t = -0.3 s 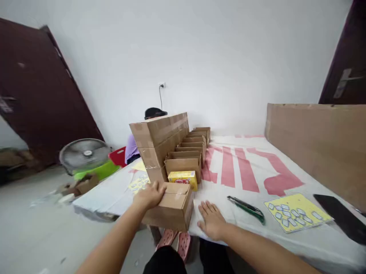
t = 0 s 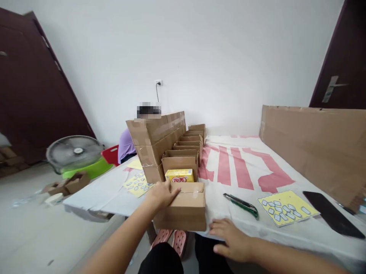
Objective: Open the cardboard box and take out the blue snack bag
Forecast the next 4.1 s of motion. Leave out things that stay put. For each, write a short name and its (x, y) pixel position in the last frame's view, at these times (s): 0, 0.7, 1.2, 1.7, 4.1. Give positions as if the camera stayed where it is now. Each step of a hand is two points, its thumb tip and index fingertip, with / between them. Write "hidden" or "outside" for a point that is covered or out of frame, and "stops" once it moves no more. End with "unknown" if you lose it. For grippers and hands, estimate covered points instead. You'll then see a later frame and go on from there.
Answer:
small brown cardboard box: (182, 205) (203, 206) (204, 210) (203, 208) (203, 206)
green and black utility knife: (242, 205) (226, 173) (192, 176) (202, 178) (244, 204)
left hand: (178, 186)/(169, 185) (189, 189)/(189, 178) (192, 194)/(189, 180) (183, 186)/(189, 178) (183, 186)/(188, 178)
right hand: (215, 251)/(207, 232) (232, 177)/(224, 171) (190, 180)/(185, 178) (204, 180)/(197, 181) (228, 184)/(222, 181)

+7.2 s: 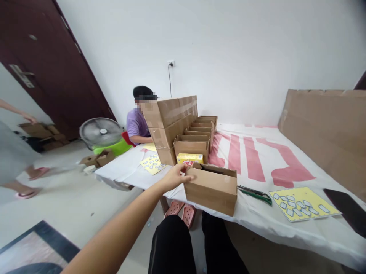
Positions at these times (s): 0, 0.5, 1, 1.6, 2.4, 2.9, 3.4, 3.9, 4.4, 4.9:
small brown cardboard box: (211, 188) (212, 193) (209, 187) (210, 187) (211, 187) (210, 186) (210, 186) (210, 186) (210, 186) (186, 175)
blue snack bag: hidden (202, 191) (202, 191) (202, 191) (208, 176) (219, 126) (212, 128) (220, 126) (260, 177) (219, 176)
left hand: (193, 175)/(190, 171) (183, 203)/(192, 197) (189, 191)/(193, 180) (186, 192)/(186, 187) (185, 198)/(185, 190) (207, 134)/(199, 126) (198, 125)/(198, 126) (203, 124)/(197, 126) (224, 241)/(229, 231) (192, 197)/(187, 182)

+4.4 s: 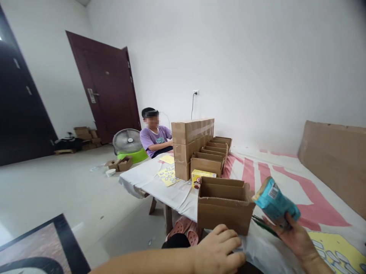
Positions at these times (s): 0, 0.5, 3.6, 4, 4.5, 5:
small brown cardboard box: (224, 207) (201, 191) (210, 168) stops
blue snack bag: (277, 204) (236, 195) (225, 204) (217, 197) (205, 186) (205, 182)
left hand: (238, 270)/(243, 259) (204, 216)/(201, 199) (211, 204)/(215, 196) (208, 197)/(209, 192) (195, 187)/(190, 176) (208, 196)/(206, 182)
right hand: (286, 208)/(279, 205) (240, 202)/(235, 202) (235, 218)/(233, 208) (235, 216)/(233, 209) (236, 217)/(233, 212) (235, 217)/(231, 214)

